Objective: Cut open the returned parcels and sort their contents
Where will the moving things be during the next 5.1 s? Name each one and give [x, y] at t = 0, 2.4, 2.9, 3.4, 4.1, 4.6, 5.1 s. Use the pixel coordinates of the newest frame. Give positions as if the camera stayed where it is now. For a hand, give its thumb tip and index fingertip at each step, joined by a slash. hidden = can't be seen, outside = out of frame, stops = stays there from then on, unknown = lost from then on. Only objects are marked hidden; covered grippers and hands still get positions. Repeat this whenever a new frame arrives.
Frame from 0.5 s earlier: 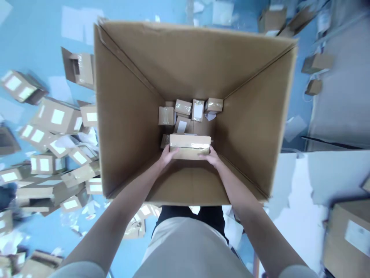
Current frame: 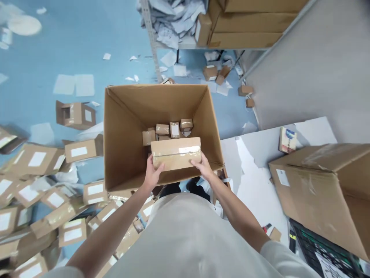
large cardboard parcel with taped seam: [176, 154] hidden hidden [260, 156] stops
thick labelled parcel with yellow tape: hidden [154, 159] [152, 159] [160, 143] [210, 171] [259, 188] hidden
left hand: [164, 163]/[156, 154] [154, 162]/[148, 158] [152, 157]/[146, 160] [154, 151]/[145, 149] [199, 177]/[181, 161] [258, 198]/[244, 176] unknown

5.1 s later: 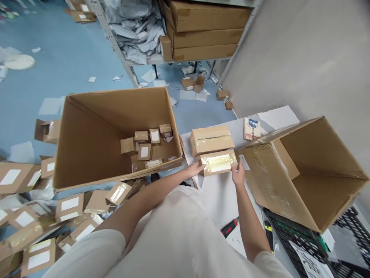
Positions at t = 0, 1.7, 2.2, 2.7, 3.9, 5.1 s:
flat taped parcel with white labels: [154, 163] [154, 163] [153, 164] [137, 152] [203, 198] [227, 203]

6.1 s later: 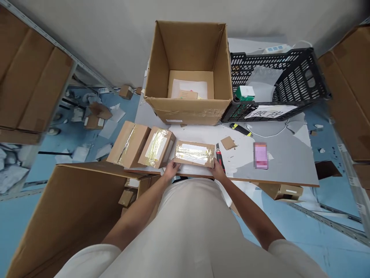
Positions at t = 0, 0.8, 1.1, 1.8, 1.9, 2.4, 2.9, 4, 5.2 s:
red and black utility knife: [220, 157] [220, 157] [220, 157] [220, 157] [220, 157] [220, 157] [220, 157] [220, 157] [220, 148]
left hand: [182, 164]/[180, 159] [177, 160]/[177, 155] [181, 166]/[180, 157] [178, 155]/[177, 158] [179, 152]/[178, 155] [177, 165]/[175, 155] [178, 159]/[178, 157] [181, 167]/[182, 160] [187, 162]/[191, 155]
right hand: [207, 167]/[208, 156] [215, 160]/[212, 158] unknown

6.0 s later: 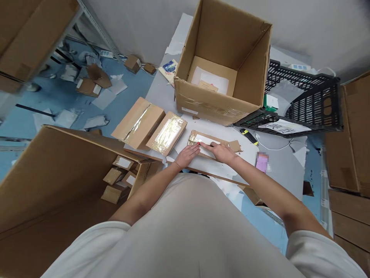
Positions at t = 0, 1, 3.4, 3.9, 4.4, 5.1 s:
red and black utility knife: [208, 147] [239, 158] [226, 149] [227, 170] [237, 147] [233, 157]
left hand: [194, 154]/[201, 151] [194, 153]/[201, 151] [201, 158]/[202, 147] [207, 138]/[208, 125] [194, 150]/[186, 147] [205, 158]/[206, 137]
right hand: [215, 152]/[200, 143] [253, 164]/[233, 156] [224, 152]/[224, 149] [226, 169]/[224, 167] [237, 147]/[233, 143] [234, 166]/[234, 155]

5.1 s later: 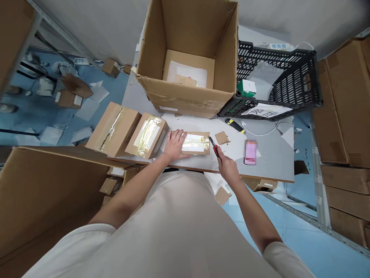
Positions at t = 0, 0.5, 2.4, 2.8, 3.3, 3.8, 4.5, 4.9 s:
flat taped parcel with white labels: [190, 143] [191, 143] [192, 146] [192, 136] [192, 136] [193, 136] stops
red and black utility knife: [216, 150] [214, 153] hidden [214, 134] [190, 135] [211, 140] [222, 153] [222, 152]
left hand: [190, 155]/[187, 133] [190, 155]/[186, 132] [173, 154]/[173, 154] [182, 145]/[178, 137] [180, 147]/[187, 144] [180, 146]/[186, 144] [192, 150]/[192, 126] [192, 149]/[191, 126]
right hand: [218, 159]/[218, 147] [219, 168]/[216, 152] unknown

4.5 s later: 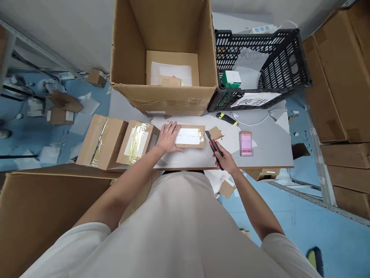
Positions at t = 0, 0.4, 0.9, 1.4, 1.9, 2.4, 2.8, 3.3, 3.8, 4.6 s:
flat taped parcel with white labels: [186, 137] [186, 138] [187, 138] [183, 141] [183, 147] [184, 147] stops
red and black utility knife: [214, 149] [214, 148] [215, 156] [206, 149] [200, 162] [210, 141] [213, 157] [214, 167] [215, 149] [213, 161]
left hand: [184, 150]/[181, 126] [184, 149]/[180, 127] [184, 149]/[181, 127] [185, 152]/[174, 136] [179, 143]/[175, 129] [172, 148]/[162, 146] [183, 159]/[178, 135] [184, 158]/[179, 135] [182, 162]/[181, 146] [180, 167]/[183, 156]
right hand: [215, 152]/[216, 141] [216, 154]/[215, 142] [217, 164]/[215, 151] [206, 153]/[206, 148] [200, 161]/[200, 159] [210, 143]/[210, 139] [213, 160]/[216, 149] [216, 171]/[212, 159] [219, 160]/[220, 151] [196, 139]/[193, 136]

